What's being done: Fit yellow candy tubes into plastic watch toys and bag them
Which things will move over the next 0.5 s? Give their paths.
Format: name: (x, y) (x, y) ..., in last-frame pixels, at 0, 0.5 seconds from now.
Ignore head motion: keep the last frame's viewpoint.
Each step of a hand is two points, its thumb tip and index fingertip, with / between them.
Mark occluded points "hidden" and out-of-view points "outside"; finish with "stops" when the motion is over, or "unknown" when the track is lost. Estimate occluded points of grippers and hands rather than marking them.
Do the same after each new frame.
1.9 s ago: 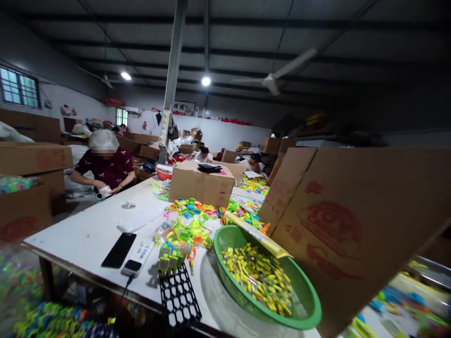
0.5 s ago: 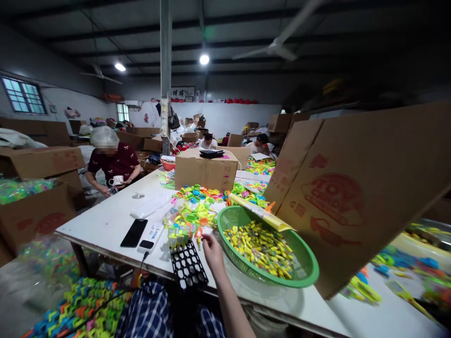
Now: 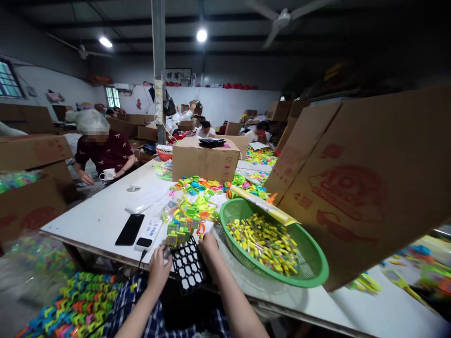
left hand: (168, 254)/(166, 247) (171, 247)/(174, 242)

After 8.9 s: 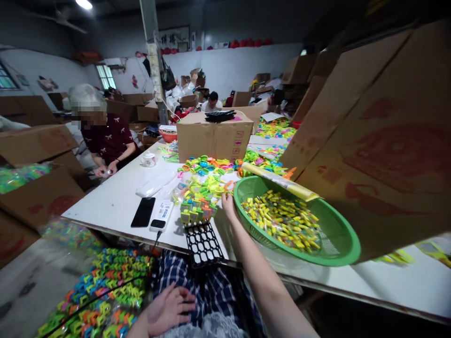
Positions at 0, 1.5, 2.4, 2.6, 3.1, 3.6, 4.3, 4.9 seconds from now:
left hand: (175, 282)/(188, 290) (189, 236)/(187, 235) (189, 231)/(188, 232) (188, 231)/(187, 232) (190, 228)/(188, 229) (188, 226)/(185, 224) (190, 225)/(185, 226) (191, 226)/(186, 230)

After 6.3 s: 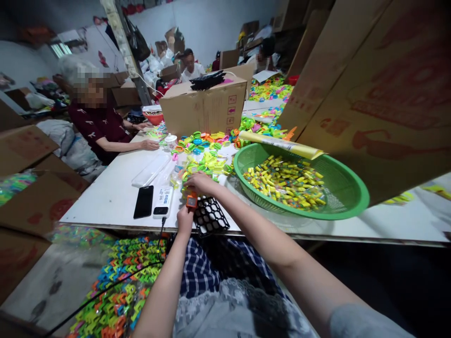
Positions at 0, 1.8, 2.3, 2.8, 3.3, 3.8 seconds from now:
black plastic grid tray: (208, 212) (206, 212) (197, 215) (199, 212) stops
orange toy watch: (191, 201) (186, 201) (179, 198) (179, 196) (184, 201) (188, 201)
green toy watch: hidden hidden hidden (224, 183) (214, 194) (200, 198)

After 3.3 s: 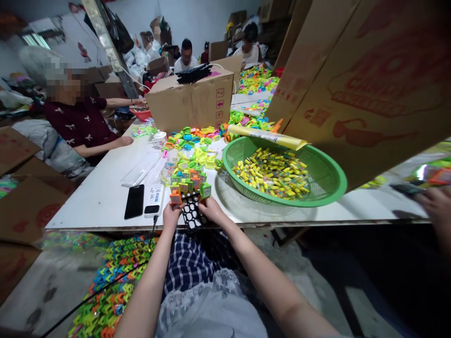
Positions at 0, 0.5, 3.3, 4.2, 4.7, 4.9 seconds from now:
black plastic grid tray: (192, 208) (193, 210) (203, 209) (196, 205) stops
green toy watch: (205, 190) (192, 194) (193, 197) (183, 195) stops
dark green toy watch: hidden hidden hidden (220, 177) (225, 190) (225, 190)
right hand: (200, 204)/(196, 201) (191, 205)/(189, 203) (203, 176)/(202, 174) (216, 188)/(215, 187) (219, 198)/(218, 199) (219, 201)/(220, 197)

